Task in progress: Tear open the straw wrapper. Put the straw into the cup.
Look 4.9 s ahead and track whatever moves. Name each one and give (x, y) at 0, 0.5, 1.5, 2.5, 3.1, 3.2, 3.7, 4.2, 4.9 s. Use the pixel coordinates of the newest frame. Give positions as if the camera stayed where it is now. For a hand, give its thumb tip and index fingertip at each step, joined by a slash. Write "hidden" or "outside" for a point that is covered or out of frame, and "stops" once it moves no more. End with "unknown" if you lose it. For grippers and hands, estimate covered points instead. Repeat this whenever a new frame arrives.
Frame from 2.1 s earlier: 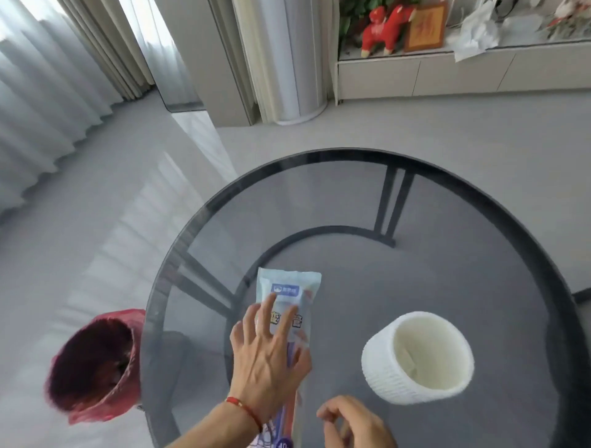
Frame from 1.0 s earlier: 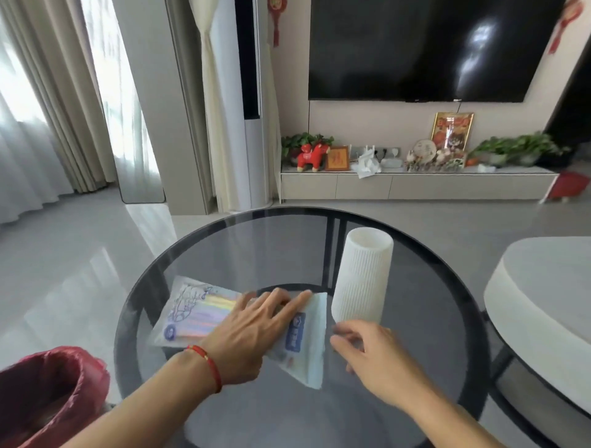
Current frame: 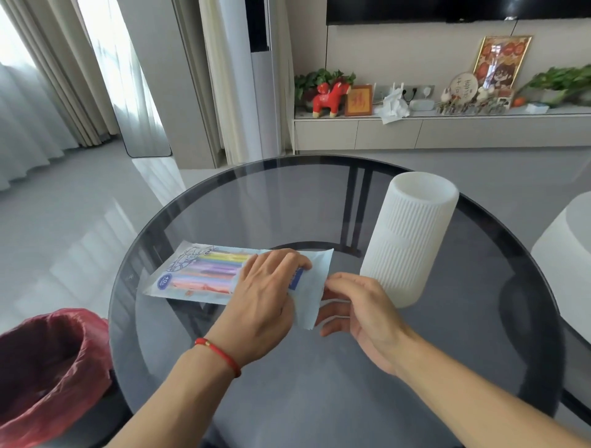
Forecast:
plastic straw package: (240, 279) (238, 273) (227, 283) (219, 286) (201, 286) (199, 285) (196, 298) (201, 307) (193, 313)
straw bunch (purple, orange, yellow): hidden hidden hidden hidden (310, 277) (318, 273) (343, 285) (386, 286) (433, 260)
left hand: (276, 295)/(306, 268) (294, 265)/(298, 261) (296, 289)/(285, 296) (275, 317)/(277, 271) (258, 303)/(260, 265) (257, 304)/(259, 266) (316, 307)/(311, 284) (324, 306)/(313, 308) (319, 331)/(308, 321)
right hand: (324, 283)/(308, 294) (314, 270)/(297, 278) (297, 297)/(315, 281) (291, 299)/(285, 293) (318, 273)/(318, 274) (335, 265)/(334, 263) (380, 274)/(380, 274) (374, 259)/(359, 287) (408, 237)/(437, 280)

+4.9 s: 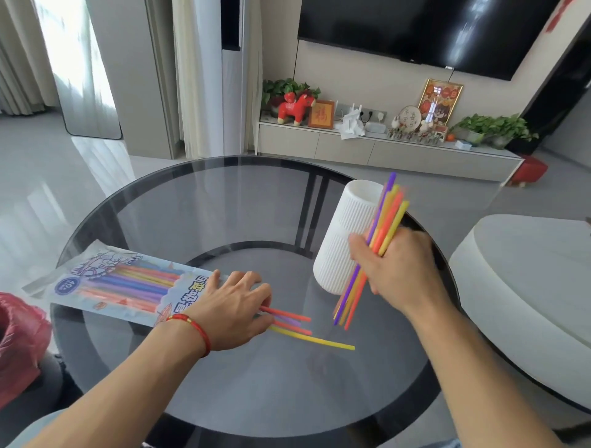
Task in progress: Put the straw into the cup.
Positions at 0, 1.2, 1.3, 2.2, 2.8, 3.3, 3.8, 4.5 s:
plastic straw package: (152, 292) (165, 292) (163, 291) (169, 290) (175, 291) (171, 293) (160, 295) (138, 299)
white ribbed cup: (349, 237) (349, 237) (349, 237) (329, 217) stops
straw bunch (purple, orange, yellow): (371, 251) (483, 150) (439, 150) (334, 162) stops
straw bunch (red, teal, purple, yellow): (291, 326) (291, 326) (291, 326) (291, 326) (303, 314) (299, 309) (303, 305) (342, 286)
left hand: (273, 312)/(264, 304) (286, 298)/(288, 282) (287, 298)/(289, 282) (287, 327)/(287, 270) (279, 345)/(284, 265) (276, 341)/(280, 265) (265, 340)/(280, 285) (271, 291)/(263, 292)
right hand: (354, 230)/(373, 267) (441, 151)/(418, 170) (402, 157)/(391, 178) (314, 212)/(348, 185) (286, 327)/(296, 298) (295, 318)/(303, 320) (309, 304)/(318, 313) (408, 255)/(360, 277)

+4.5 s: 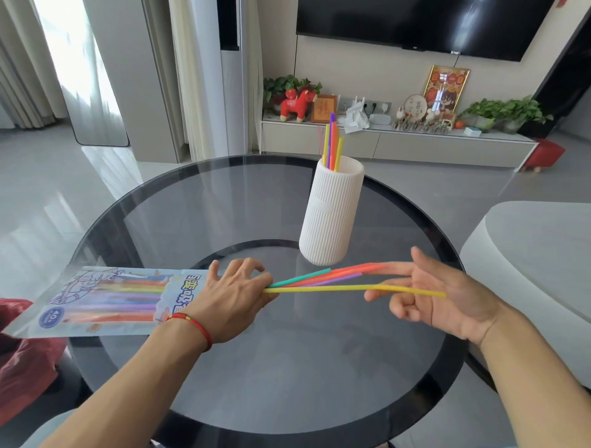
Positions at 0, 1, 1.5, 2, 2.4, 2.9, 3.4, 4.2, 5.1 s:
plastic straw package: (143, 301) (146, 308) (157, 307) (159, 306) (157, 306) (158, 306) (161, 305) (160, 303) (174, 243)
straw bunch (red, teal, purple, yellow): (332, 280) (430, 217) (378, 214) (333, 239) (349, 234) (402, 216) (458, 115) (351, 156) (351, 156)
left hand: (274, 289)/(267, 290) (289, 318)/(284, 272) (289, 315)/(304, 282) (290, 314)/(293, 285) (289, 315)/(293, 286) (289, 314)/(293, 284) (290, 301)/(297, 274) (252, 370)/(270, 270) (229, 298)/(279, 252)
right hand: (410, 246)/(363, 271) (397, 210)/(388, 237) (340, 224)/(349, 246) (311, 247)/(330, 265) (330, 233)/(332, 255) (374, 200)/(366, 222) (427, 103)/(414, 121) (397, 109)/(387, 120) (297, 279)/(285, 287)

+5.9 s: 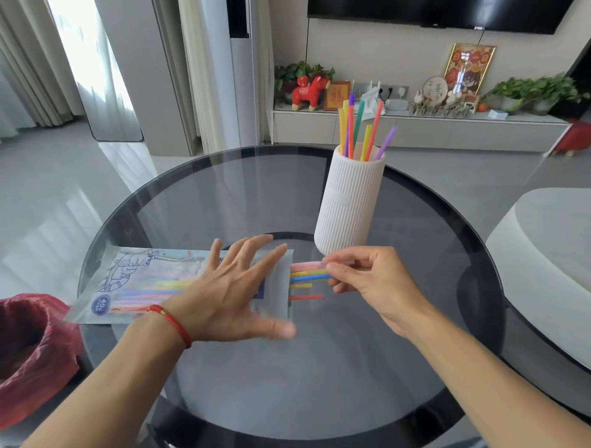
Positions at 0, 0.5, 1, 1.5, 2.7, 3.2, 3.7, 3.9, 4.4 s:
plastic straw package: (185, 286) (165, 294) (159, 302) stops
straw bunch (blue, yellow, pink): (307, 273) (339, 255) (407, 223) (385, 212) (506, 140) (422, 78) (375, 143) stops
left hand: (292, 317)/(287, 244) (295, 280)/(282, 280) (296, 294)/(287, 291) (304, 288)/(295, 273) (281, 272)/(292, 258) (283, 268)/(293, 256) (282, 267)/(291, 257) (283, 272)/(292, 259) (279, 371)/(280, 268)
right hand: (331, 268)/(325, 264) (386, 227)/(378, 230) (381, 208)/(374, 236) (355, 210)/(364, 235) (445, 122)/(428, 144) (374, 102)/(375, 123) (376, 83)/(392, 51) (352, 120)/(351, 108) (321, 296)/(323, 279)

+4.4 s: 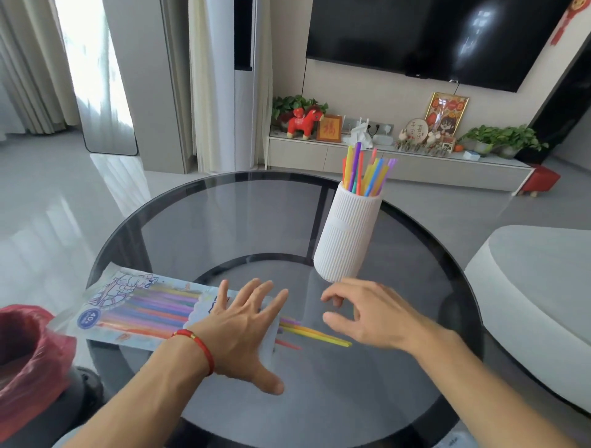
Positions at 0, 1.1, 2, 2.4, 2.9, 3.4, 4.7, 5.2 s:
plastic straw package: (168, 314) (193, 305) (168, 310) (158, 316) stops
straw bunch (yellow, teal, orange, purple): (307, 333) (299, 302) (339, 279) (376, 264) (395, 222) (372, 251) (380, 160) (377, 178)
left hand: (283, 386)/(284, 287) (298, 346)/(290, 273) (286, 293)/(276, 292) (288, 311)/(281, 287) (291, 319)/(285, 291) (290, 319)/(286, 292) (298, 288)/(307, 285) (299, 318)/(290, 282)
right hand: (323, 315)/(324, 299) (294, 294)/(290, 293) (366, 280)/(314, 271) (348, 255)/(342, 270) (361, 235)/(371, 246) (329, 278)/(338, 291) (361, 149)/(371, 167) (355, 173)/(364, 124)

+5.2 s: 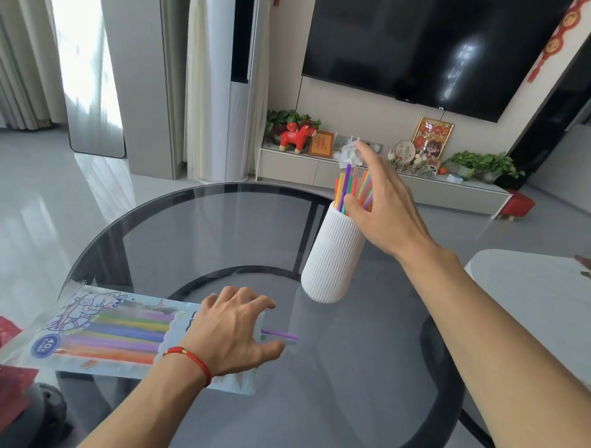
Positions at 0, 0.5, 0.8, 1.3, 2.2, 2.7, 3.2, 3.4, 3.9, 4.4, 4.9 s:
plastic straw package: (139, 337) (140, 334) (145, 331) (186, 248) (162, 319) (151, 323) (155, 323) (144, 326) (145, 326) (159, 329) (159, 329)
straw bunch (blue, yellow, purple, green): hidden hidden hidden hidden (286, 307) (308, 301) (328, 291) (372, 279) (369, 268) (382, 278) (374, 273)
left hand: (284, 341)/(276, 302) (242, 413)/(268, 306) (258, 380)/(263, 305) (271, 336)/(295, 282) (275, 365)/(278, 284) (280, 318)/(266, 309) (282, 321)/(270, 316) (273, 325)/(271, 323) (277, 330)/(276, 324) (291, 319)/(288, 322) (291, 324)/(288, 326)
right hand: (346, 195)/(357, 148) (340, 242)/(334, 246) (294, 303)/(298, 328) (287, 307)/(275, 329) (298, 298)/(298, 291) (346, 284)/(342, 286) (306, 282)/(297, 299) (355, 266)/(349, 284) (340, 272)/(349, 292) (350, 275)/(352, 295) (343, 278)/(352, 300)

